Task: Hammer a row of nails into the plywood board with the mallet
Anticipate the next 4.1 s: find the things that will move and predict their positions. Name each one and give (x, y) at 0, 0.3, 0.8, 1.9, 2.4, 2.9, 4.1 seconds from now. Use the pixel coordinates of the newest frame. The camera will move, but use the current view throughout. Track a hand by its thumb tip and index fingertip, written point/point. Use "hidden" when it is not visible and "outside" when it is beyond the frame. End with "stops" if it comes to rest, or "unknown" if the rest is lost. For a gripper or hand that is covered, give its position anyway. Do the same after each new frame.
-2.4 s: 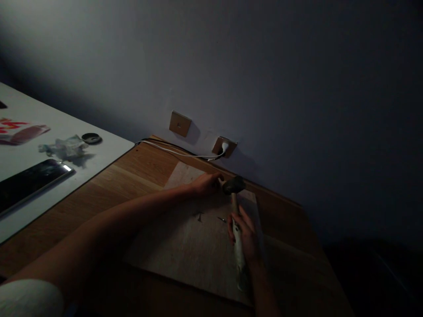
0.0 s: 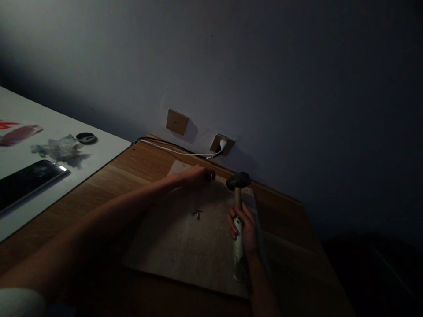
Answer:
rubber mallet with pale handle: (238, 208) (238, 208) (238, 208) (226, 203) (228, 203) (222, 204) (225, 214)
left hand: (206, 181)/(211, 183) (208, 183)/(211, 185) (209, 183)/(212, 185) (206, 183)/(216, 177) (206, 182)/(215, 176) (208, 182)/(216, 173) (196, 213)/(196, 211)
right hand: (234, 206)/(235, 213) (234, 206)/(234, 213) (233, 207)/(234, 211) (221, 202)/(221, 206) (222, 203)/(222, 206) (216, 204)/(216, 207) (219, 207)/(218, 209)

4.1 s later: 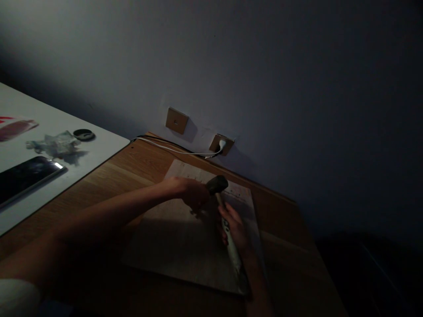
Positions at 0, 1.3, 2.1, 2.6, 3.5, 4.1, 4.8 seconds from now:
rubber mallet with pale handle: (223, 213) (223, 215) (225, 216) (224, 216) (235, 192) (226, 194) (224, 217)
small metal nail: (200, 208) (202, 174) (204, 176) (207, 179) (203, 176) (202, 176) (202, 181)
left hand: (194, 212)/(194, 210) (199, 179)/(204, 176) (197, 178)/(204, 181) (200, 180)/(206, 184) (199, 181)/(207, 174) (198, 180)/(206, 172) (183, 217)/(188, 218)
right hand: (218, 206)/(217, 208) (219, 221)/(219, 218) (219, 220)/(220, 218) (219, 220)/(220, 223) (227, 198)/(226, 199) (220, 199)/(219, 201) (220, 223)/(219, 223)

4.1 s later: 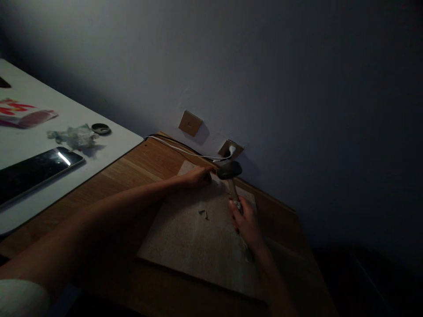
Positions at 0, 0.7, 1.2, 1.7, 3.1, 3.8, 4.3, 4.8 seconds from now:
rubber mallet with pale handle: (235, 197) (232, 220) (230, 219) hidden (237, 203) (224, 199) (237, 216) (231, 223)
small metal nail: (201, 212) (202, 213) (206, 199) (207, 177) (207, 176) (206, 176) (206, 180) (206, 180)
small metal nail: (206, 216) (206, 216) (206, 216) (206, 216) (206, 216) (206, 216) (211, 214) (205, 176)
left hand: (207, 182)/(214, 174) (193, 217)/(199, 218) (199, 209)/(198, 212) (202, 178)/(206, 180) (203, 180)/(210, 174) (203, 180)/(209, 171) (204, 218)/(211, 220) (198, 181)/(204, 182)
right hand: (230, 201)/(228, 204) (229, 225)/(226, 225) (229, 225)/(225, 223) unknown

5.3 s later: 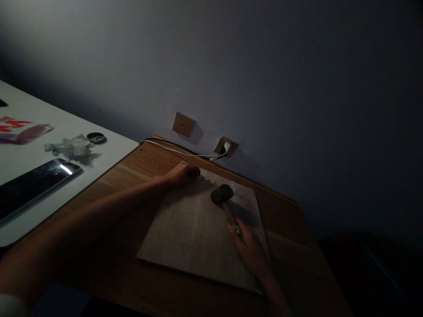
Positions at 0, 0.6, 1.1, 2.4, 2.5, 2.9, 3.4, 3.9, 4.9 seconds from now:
rubber mallet with pale handle: (231, 219) (223, 184) (220, 184) (247, 249) outside outside outside outside (240, 264)
plywood board: (204, 226) (204, 226) (204, 226) (204, 226) (210, 221) (245, 244) (287, 258) (270, 256) (214, 239)
left hand: (193, 177)/(198, 176) (195, 178)/(200, 169) (194, 178)/(200, 168) (176, 204)/(179, 191) (174, 214)/(179, 200) (206, 251)/(218, 234) (255, 260)/(255, 242) (234, 256)/(241, 243) (203, 190)/(206, 184)
right hand: (230, 225)/(229, 221) (219, 193)/(217, 196) (217, 191)/(217, 196) (235, 238)/(232, 226) (246, 247)/(242, 232) (294, 275)/(284, 267) (345, 300)/(335, 288) (334, 304)/(329, 293) (252, 225)/(249, 231)

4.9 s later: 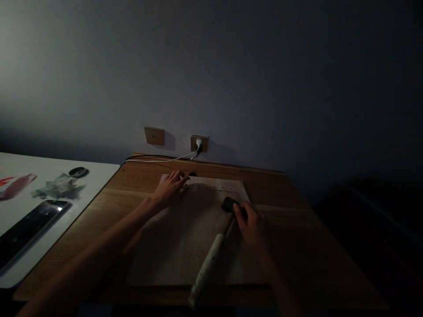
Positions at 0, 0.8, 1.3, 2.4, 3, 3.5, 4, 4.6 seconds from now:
bunch of small nails: hidden (188, 182) (193, 182) (193, 182) (192, 178) (193, 176) (200, 178) (204, 209)
left hand: (186, 189)/(189, 183) (182, 185)/(189, 187) (188, 185)/(195, 186) (190, 184)/(192, 188) (192, 173)/(192, 175) (192, 168)/(192, 172) (203, 175)/(200, 182) (191, 234)/(199, 217)
right hand: (234, 204)/(234, 212) (223, 189)/(218, 189) (218, 187)/(212, 188) (208, 184)/(199, 185) (202, 186)/(196, 190) (200, 179)/(192, 180) (202, 175)/(197, 175) (253, 240)/(255, 226)

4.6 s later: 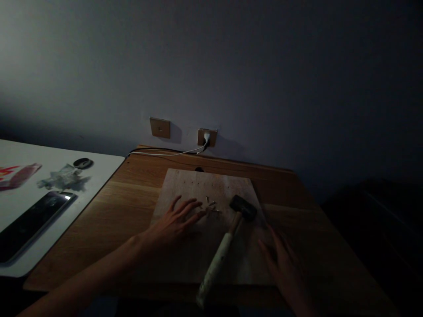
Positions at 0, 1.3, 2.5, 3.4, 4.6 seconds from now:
rubber mallet with pale handle: (227, 240) (227, 240) (273, 245) (258, 212) (253, 189)
left hand: (198, 231)/(206, 214) (133, 221)/(135, 210) (234, 208)/(235, 208) (214, 190)/(218, 189) (234, 178)/(239, 176)
right hand: (262, 240)/(263, 226) (226, 232)/(224, 225) (270, 236)/(268, 227) (249, 207)/(247, 195) (244, 185)/(243, 179)

